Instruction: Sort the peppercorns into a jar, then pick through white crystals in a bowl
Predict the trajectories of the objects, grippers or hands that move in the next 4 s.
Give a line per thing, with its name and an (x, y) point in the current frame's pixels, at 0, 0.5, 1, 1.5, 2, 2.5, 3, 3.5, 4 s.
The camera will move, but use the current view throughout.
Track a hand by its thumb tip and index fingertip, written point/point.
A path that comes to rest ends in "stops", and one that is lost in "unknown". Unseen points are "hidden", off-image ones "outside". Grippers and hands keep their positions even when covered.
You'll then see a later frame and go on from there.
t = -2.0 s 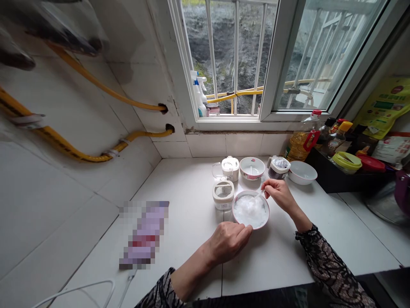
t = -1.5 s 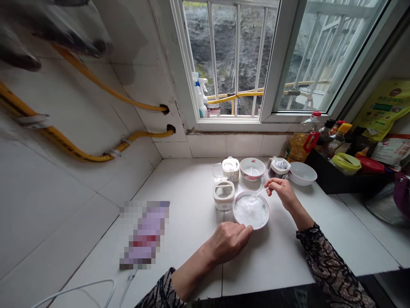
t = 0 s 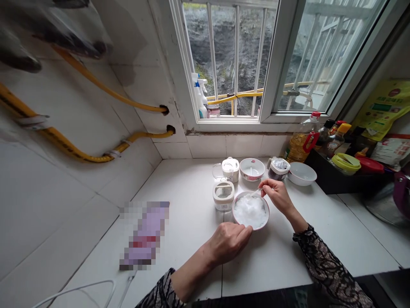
small white plastic spoon: (256, 193) (255, 193) (254, 190) (227, 195) (260, 191) (258, 194) (257, 194) (241, 185) (246, 187)
right hand: (263, 187)/(258, 189) (264, 185)/(261, 188) (263, 184)/(260, 186) (242, 195)/(233, 197) (268, 185)/(264, 189) (266, 186)/(262, 189) (267, 185)/(263, 187) (254, 183)/(251, 183) (257, 185)/(252, 185)

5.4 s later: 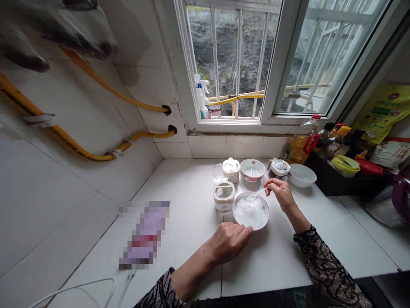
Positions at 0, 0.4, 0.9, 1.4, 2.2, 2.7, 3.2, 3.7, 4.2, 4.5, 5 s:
small white plastic spoon: (258, 193) (242, 188) (236, 186) (256, 194) (255, 192) (237, 186) (246, 189) (256, 197) (258, 194) (257, 193) (254, 188)
right hand: (267, 185)/(264, 187) (256, 184)/(253, 185) (250, 188)/(243, 187) (261, 190)/(257, 193) (266, 185)/(262, 187) (249, 188)/(245, 186) (258, 187)/(252, 188) (261, 192)/(257, 196) (265, 187)/(262, 189) (264, 185)/(262, 188) (261, 182)/(260, 184)

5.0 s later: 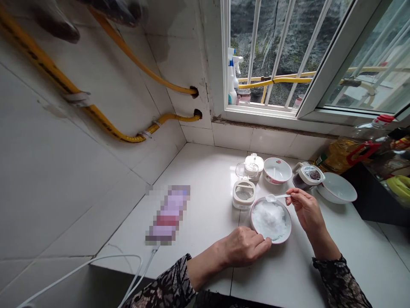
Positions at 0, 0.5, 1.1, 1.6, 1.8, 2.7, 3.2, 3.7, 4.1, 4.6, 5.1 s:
small white plastic spoon: (279, 197) (250, 194) (278, 207) (279, 203) (278, 201) (285, 203) (283, 209) (283, 206) (263, 192) (268, 197) (279, 211)
right hand: (289, 192)/(287, 193) (268, 200)/(257, 199) (287, 202)/(282, 205) (291, 196)/(288, 199) (289, 195)/(285, 197) (297, 198)/(291, 201) (293, 202)/(286, 204) (295, 197)/(290, 199) (280, 193)/(276, 193) (284, 199)/(277, 199) (290, 203)/(285, 206)

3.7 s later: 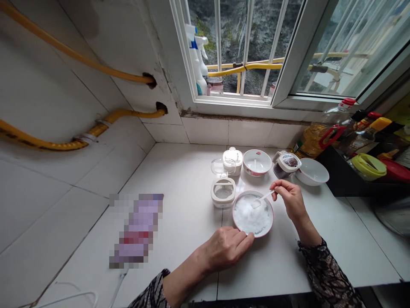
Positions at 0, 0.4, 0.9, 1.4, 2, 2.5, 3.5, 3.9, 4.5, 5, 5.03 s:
small white plastic spoon: (263, 198) (242, 187) (247, 191) (260, 204) (260, 197) (236, 190) (263, 197) (259, 195) (235, 191) (255, 195) (254, 197)
right hand: (274, 187)/(271, 190) (259, 186)/(255, 186) (263, 192)/(256, 193) (270, 194)/(265, 198) (271, 187)/(268, 189) (250, 196)/(242, 193) (272, 190)/(267, 193) (270, 187)/(267, 189) (254, 197)/(243, 195) (265, 192)/(259, 194) (263, 193)/(257, 196)

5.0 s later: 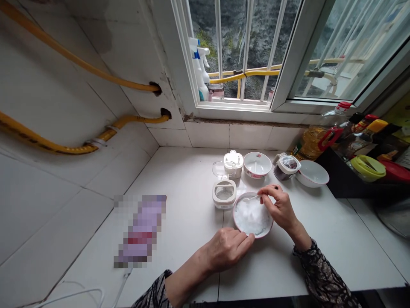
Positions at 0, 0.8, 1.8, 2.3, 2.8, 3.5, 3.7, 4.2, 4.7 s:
small white plastic spoon: (254, 198) (259, 197) (246, 188) (259, 194) (256, 200) (258, 199) (258, 199) (252, 192) (233, 197)
right hand: (263, 194)/(257, 197) (268, 189)/(265, 192) (261, 188)/(256, 187) (270, 192)/(263, 193) (265, 196)/(259, 198) (269, 190)/(266, 193) (269, 190)/(265, 193) (264, 187)/(264, 187) (248, 198)/(241, 201)

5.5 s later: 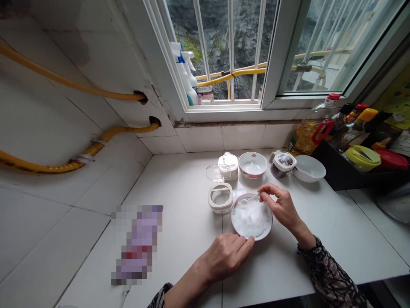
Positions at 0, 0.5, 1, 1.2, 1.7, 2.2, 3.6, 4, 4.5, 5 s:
small white plastic spoon: (254, 198) (254, 199) (238, 192) (231, 199) (258, 196) (256, 205) (251, 193) (256, 202) (254, 200) (253, 200)
right hand: (261, 192)/(258, 194) (265, 190)/(264, 191) (253, 190)/(251, 190) (245, 199)/(239, 201) (268, 190)/(265, 192) (266, 197)/(262, 200) (264, 192)/(261, 193) (264, 198)/(260, 201) (267, 193)/(265, 194) (265, 192)/(264, 194)

